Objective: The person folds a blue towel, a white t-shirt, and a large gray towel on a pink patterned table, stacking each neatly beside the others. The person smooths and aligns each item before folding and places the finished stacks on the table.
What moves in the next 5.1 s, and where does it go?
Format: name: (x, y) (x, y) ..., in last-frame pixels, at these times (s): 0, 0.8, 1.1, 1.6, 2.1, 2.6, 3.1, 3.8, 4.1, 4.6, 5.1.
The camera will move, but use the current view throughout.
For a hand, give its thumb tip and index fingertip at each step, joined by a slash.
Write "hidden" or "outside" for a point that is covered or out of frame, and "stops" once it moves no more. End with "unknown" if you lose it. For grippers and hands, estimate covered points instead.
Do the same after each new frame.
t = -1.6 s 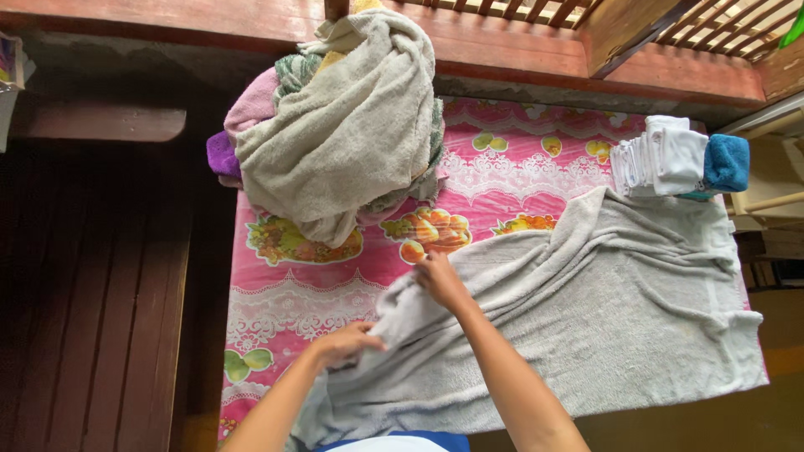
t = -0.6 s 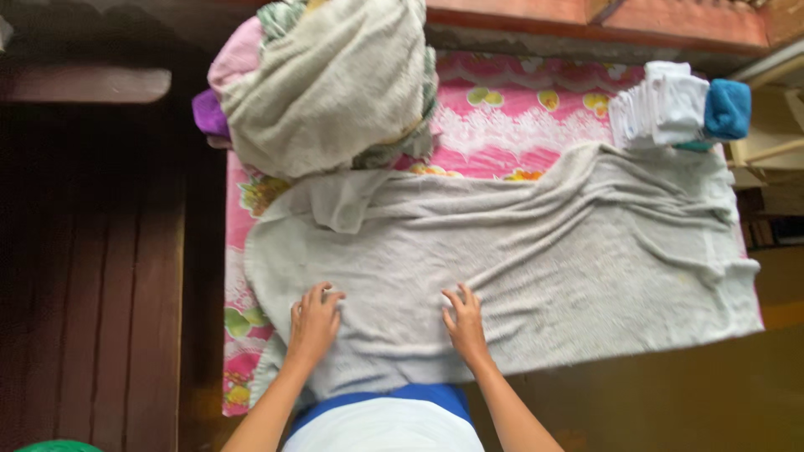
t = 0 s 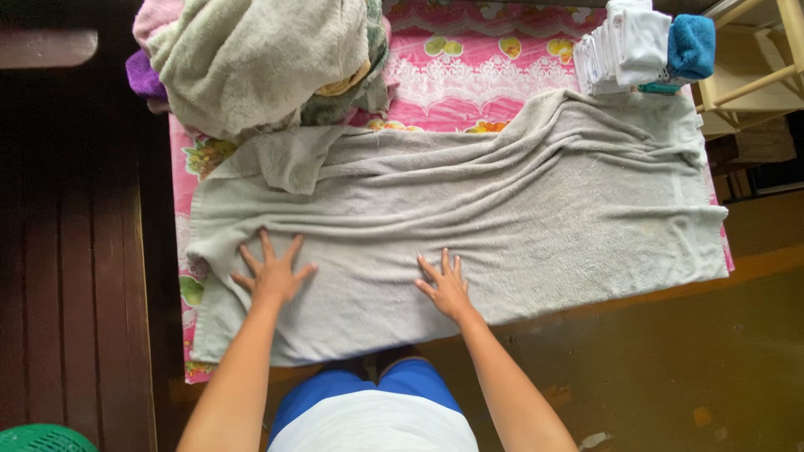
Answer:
large gray towel: (459, 226) (464, 226) (464, 228) (471, 203) (471, 203) (481, 177) (489, 172) (474, 184) (457, 200) (460, 203) (476, 198)
left hand: (316, 269)/(299, 238) (302, 324)/(276, 299) (323, 287)/(304, 272) (416, 154)/(414, 143) (434, 141)/(431, 122) (388, 47)/(382, 46) (467, 167)/(457, 139) (466, 213)/(459, 176) (446, 312)/(437, 276) (429, 320)/(410, 286) (478, 275)/(471, 257)
right hand: (417, 284)/(420, 259) (428, 291)/(436, 260) (460, 265)/(463, 254) (546, 180)/(544, 172) (529, 117)/(524, 109) (499, 94)/(498, 81) (520, 164)/(521, 141) (519, 213)/(522, 185) (531, 289)/(535, 261) (528, 292)/(534, 263) (592, 267)/(606, 248)

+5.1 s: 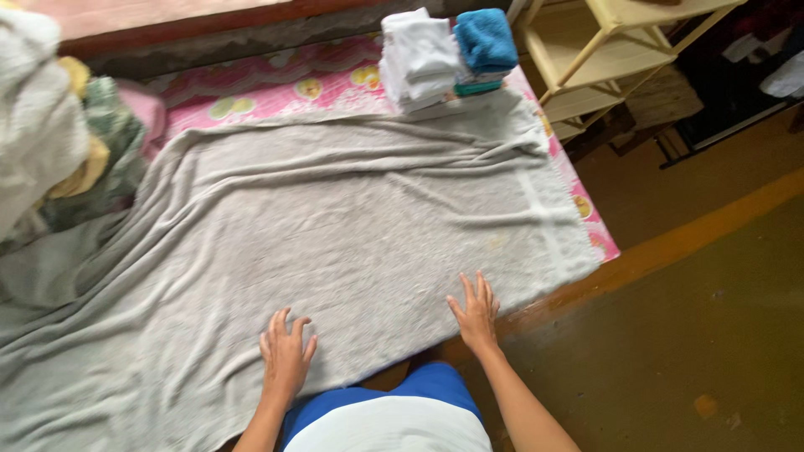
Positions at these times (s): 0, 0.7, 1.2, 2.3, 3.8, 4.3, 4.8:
large gray towel: (301, 257) (361, 215) (376, 224) (348, 236) (264, 264) (259, 269) (271, 259)
left hand: (315, 339)/(307, 320) (460, 280)/(457, 250) (493, 261)/(487, 253) (544, 261)/(532, 258) (367, 349)/(361, 316) (358, 353)/(357, 334) (370, 359)/(358, 339)
right hand: (449, 300)/(463, 276) (562, 245)/(570, 228) (554, 225)/(549, 225) (529, 201)/(524, 205) (466, 336)/(462, 316) (481, 336)/(484, 325) (468, 321)/(468, 296)

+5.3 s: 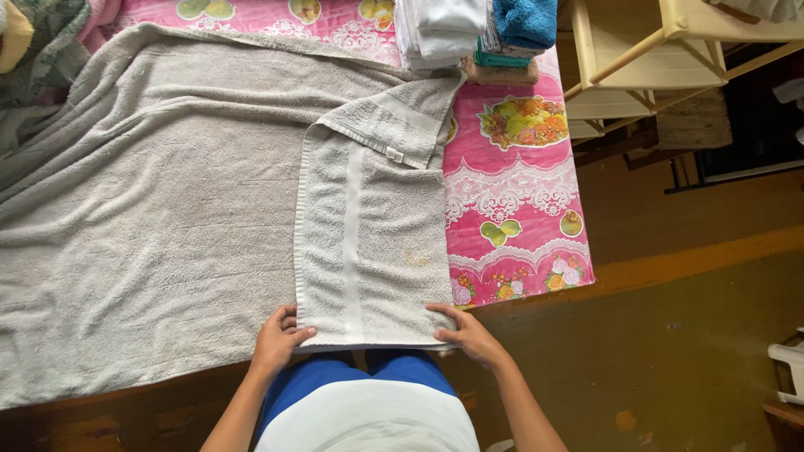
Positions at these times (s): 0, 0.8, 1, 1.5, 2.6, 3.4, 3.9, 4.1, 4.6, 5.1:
large gray towel: (232, 201) (237, 198) (241, 201) (246, 199) (228, 191) (261, 130) (250, 134) (234, 131) (237, 147) (252, 170)
left hand: (315, 331)/(306, 312) (347, 319)/(357, 278) (348, 337)/(362, 280) (350, 337)/(360, 277) (334, 235)/(329, 234) (347, 40)/(351, 38) (373, 38)/(365, 42) (376, 66)/(365, 55) (368, 71)/(375, 62) (347, 24)/(350, 7)
right hand: (435, 337)/(429, 308) (432, 320)/(436, 313) (436, 328)/(434, 316) (445, 330)/(451, 325) (431, 234)/(429, 228) (405, 135)/(411, 144) (375, 63)/(365, 67) (377, 75)/(364, 76) (406, 100)/(403, 71) (484, 39)/(484, 32)

